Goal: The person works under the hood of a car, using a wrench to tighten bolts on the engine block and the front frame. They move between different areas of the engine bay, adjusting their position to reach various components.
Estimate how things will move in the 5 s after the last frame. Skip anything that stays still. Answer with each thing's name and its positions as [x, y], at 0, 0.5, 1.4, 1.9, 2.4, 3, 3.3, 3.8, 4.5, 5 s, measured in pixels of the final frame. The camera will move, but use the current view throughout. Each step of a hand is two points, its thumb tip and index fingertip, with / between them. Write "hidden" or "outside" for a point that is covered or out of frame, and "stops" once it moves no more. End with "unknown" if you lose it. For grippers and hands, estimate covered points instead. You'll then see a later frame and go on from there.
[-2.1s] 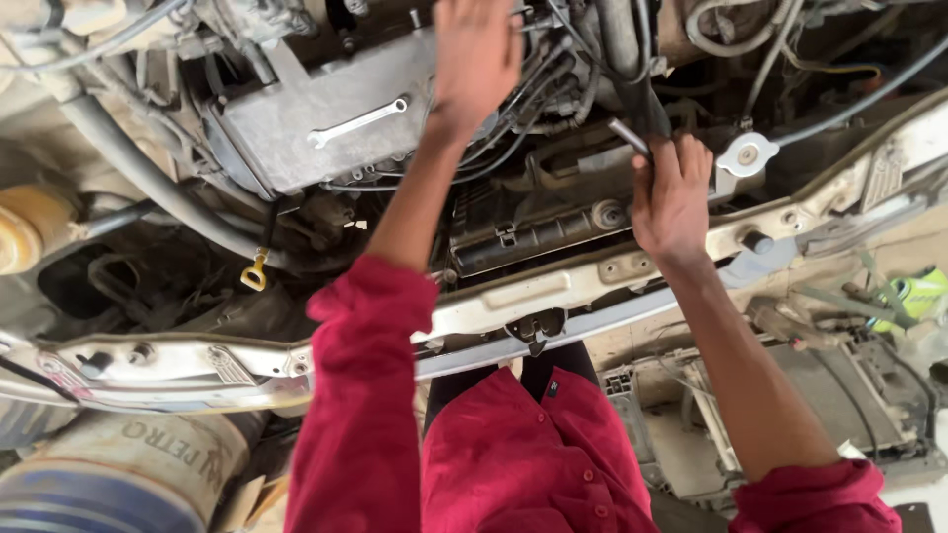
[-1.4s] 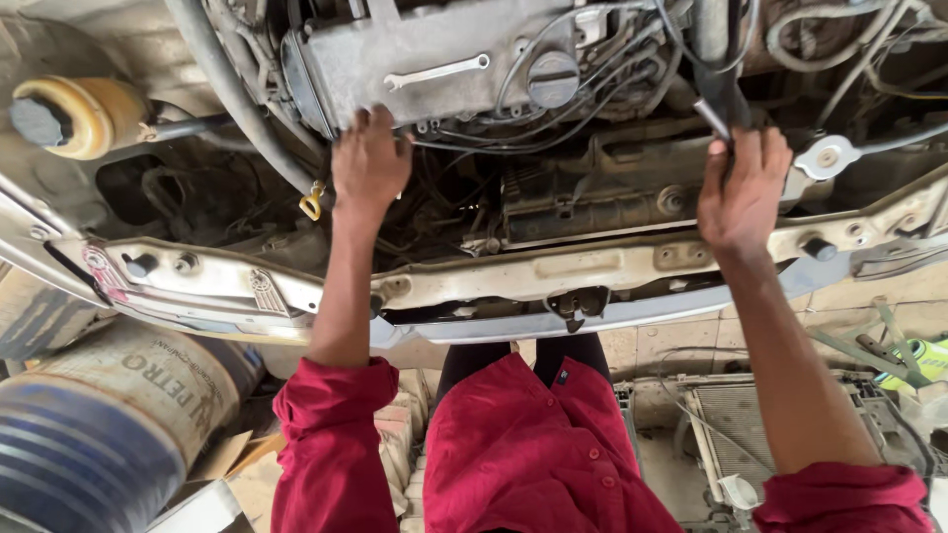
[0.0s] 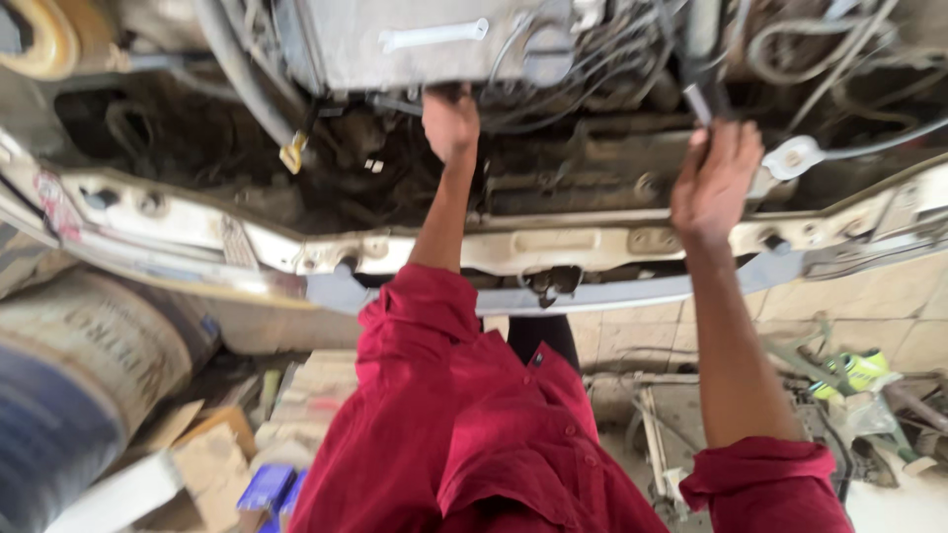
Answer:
metal T-handle socket wrench: [701, 108] [709, 122] [716, 120] [719, 122] [725, 127] [724, 132] [717, 130] stops
left hand: [463, 74]/[445, 73] [471, 91]/[452, 94] [475, 89]/[460, 99] [479, 87]/[463, 100] [483, 94]/[474, 108] [480, 98]/[473, 103] [487, 102]/[479, 119] [415, 102]/[398, 99] [346, 101]/[343, 105] [341, 100]/[336, 103]
right hand: [705, 135]/[712, 124] [711, 143]/[714, 138] [717, 138]/[721, 132] [723, 138]/[725, 136] [730, 147]/[735, 141] [726, 148]/[733, 142] [719, 146]/[725, 138] stops

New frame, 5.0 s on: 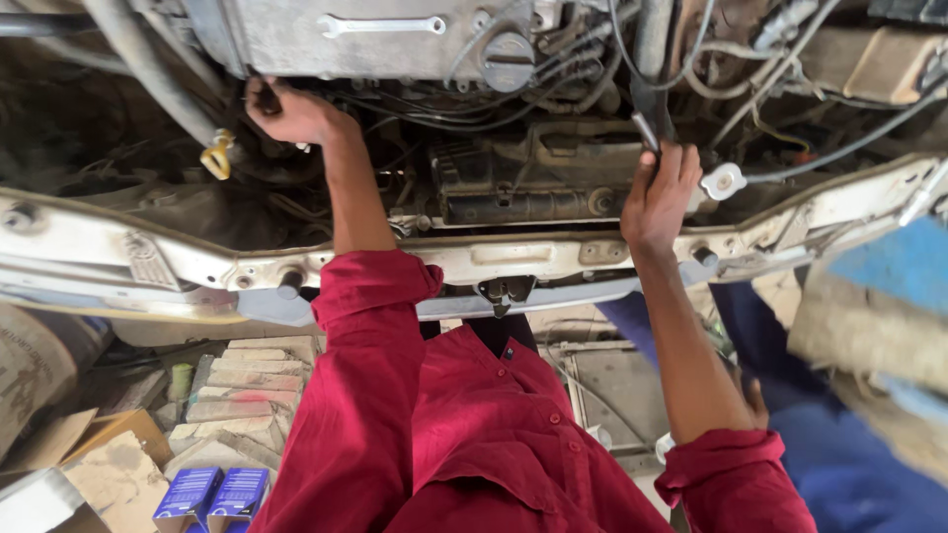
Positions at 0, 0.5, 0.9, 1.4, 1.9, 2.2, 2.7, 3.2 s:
metal T-handle socket wrench: [647, 133] [635, 132] [630, 132] [629, 125] [626, 125] [626, 127] [614, 122] [647, 125]
left hand: [253, 66]/[246, 69] [244, 63]/[245, 67] [238, 58]/[234, 68] [234, 75]/[234, 70] [504, 84]/[490, 42] [496, 67]/[479, 34] [485, 52]/[476, 24] [493, 174]/[501, 165]
right hand: [649, 154]/[655, 143] [642, 154]/[651, 140] [638, 150]/[644, 139] [636, 149]/[644, 135] [633, 148]/[641, 133] [634, 148]/[641, 136] [625, 144]/[630, 134] [640, 133]/[663, 102]

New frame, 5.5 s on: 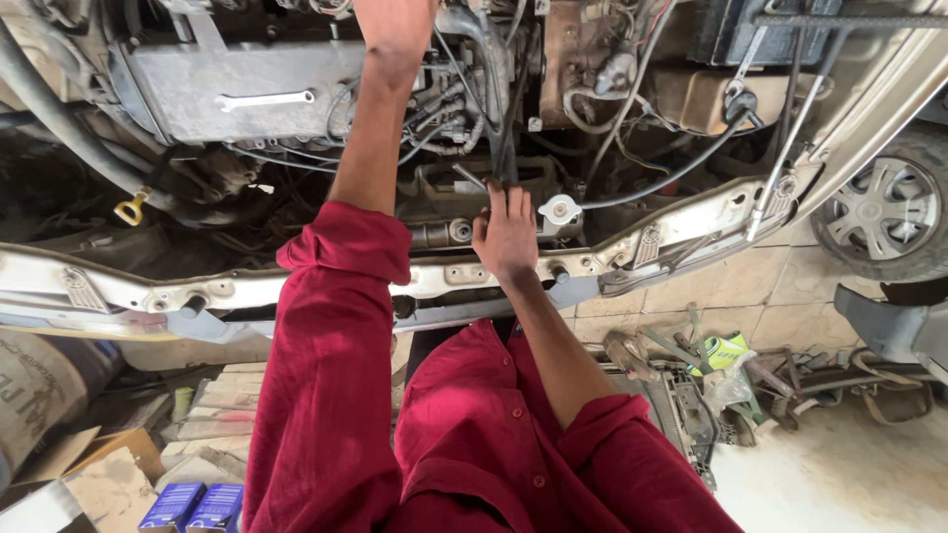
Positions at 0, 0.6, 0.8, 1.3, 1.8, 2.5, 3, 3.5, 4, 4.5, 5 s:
metal T-handle socket wrench: [472, 179] [461, 175] [459, 171] [479, 167] [478, 161] [539, 256] [457, 277] [321, 241] [351, 267] [337, 246] [353, 252]
right hand: [487, 215]/[492, 180] [477, 213]/[483, 177] [474, 210]/[479, 174] [474, 179]/[478, 154] [483, 172]/[487, 142] [569, 275]/[555, 266] [522, 323]/[508, 298] [317, 251]/[317, 248] [361, 281]/[356, 280] [340, 259]/[351, 256] [345, 258]/[355, 247]

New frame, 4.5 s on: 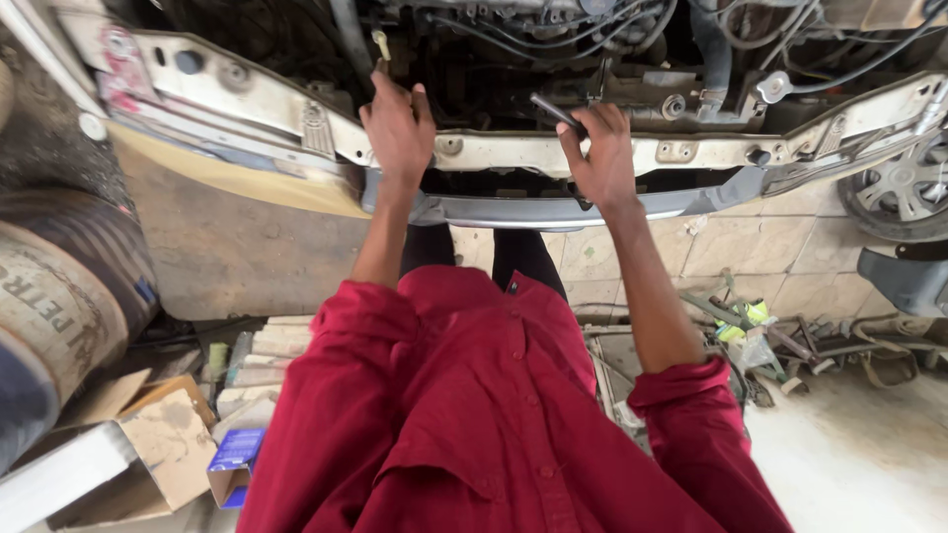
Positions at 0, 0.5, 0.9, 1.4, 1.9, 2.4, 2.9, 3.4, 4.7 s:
metal T-handle socket wrench: [560, 114] [543, 137] [540, 132] [533, 138] [527, 143] [533, 140] [529, 143] [519, 155] [531, 143]
left hand: [418, 83]/[385, 64] [409, 102]/[397, 99] [411, 100]/[412, 106] [412, 102]/[407, 105] [410, 101]/[395, 88] [408, 112]/[400, 99] [406, 131]/[387, 98] [416, 146]/[406, 122] [417, 133]/[403, 99]
right hand: [563, 127]/[570, 127] [537, 142]/[544, 134] [535, 145]/[540, 136] [537, 144]/[540, 138] [539, 145]/[540, 138] [535, 150]/[539, 144] [528, 153]/[534, 141] [535, 160]/[539, 147] [539, 151]/[543, 139]

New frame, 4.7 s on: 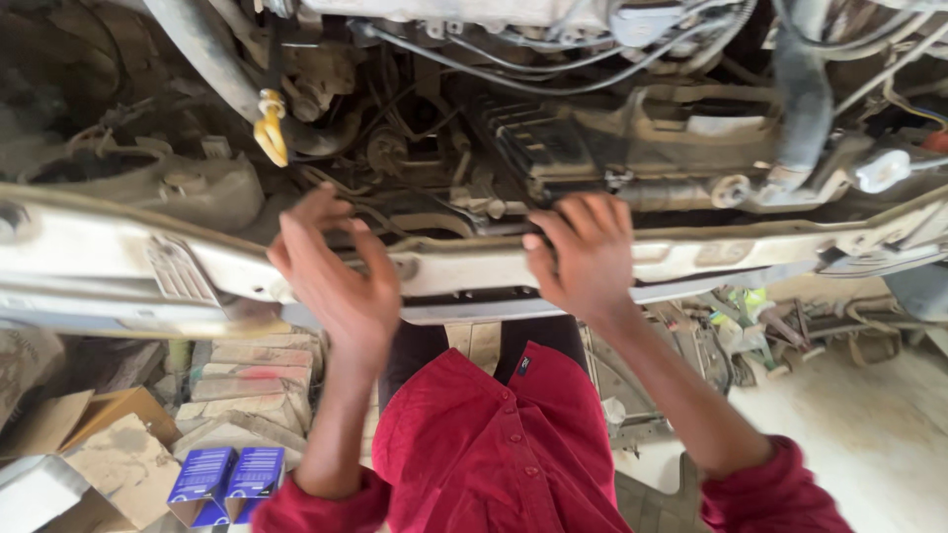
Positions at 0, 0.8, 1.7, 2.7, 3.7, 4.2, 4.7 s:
metal T-handle socket wrench: [521, 227] [529, 228] [483, 132] [483, 127] [476, 91] [464, 97] [445, 108]
left hand: [355, 229]/[327, 188] [342, 246]/[325, 227] [397, 245]/[372, 223] [386, 243]/[362, 229] [374, 248]/[336, 234] [366, 248]/[326, 235] [360, 253]/[319, 247]
right hand: [532, 240]/[538, 220] [532, 240]/[537, 220] [491, 148]/[509, 154] [489, 131]/[490, 132] [476, 106]/[518, 132] [466, 112]/[510, 131] [446, 119]/[480, 130]

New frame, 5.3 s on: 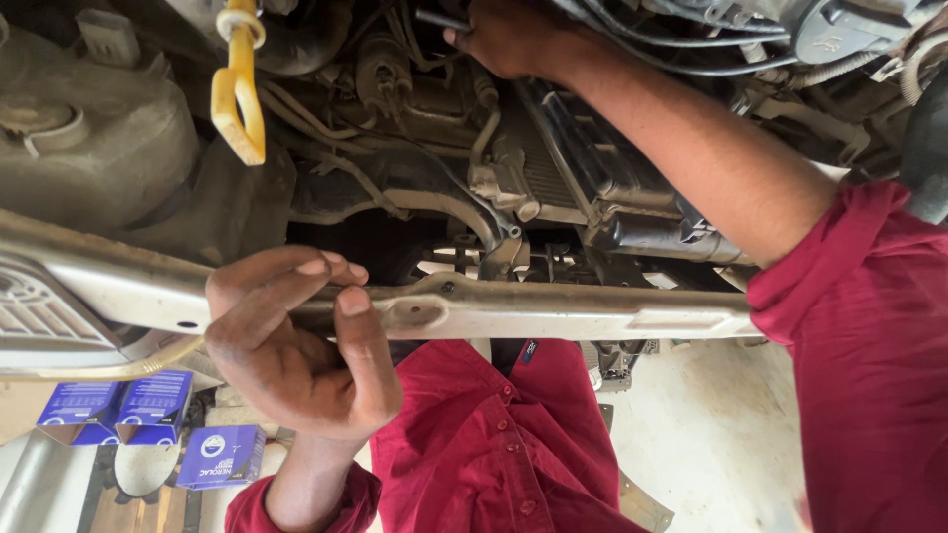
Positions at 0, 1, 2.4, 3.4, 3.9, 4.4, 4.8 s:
metal T-handle socket wrench: [447, 21] [482, 13] [492, 4] [520, 40] [492, 54] [495, 22] [491, 30]
right hand: [447, 35]/[486, 54] [460, 24]/[467, 30] [472, 5]/outside [550, 62]/[535, 51] [533, 57]/[512, 54] [531, 37]/[521, 35] [525, 34]/[522, 33]

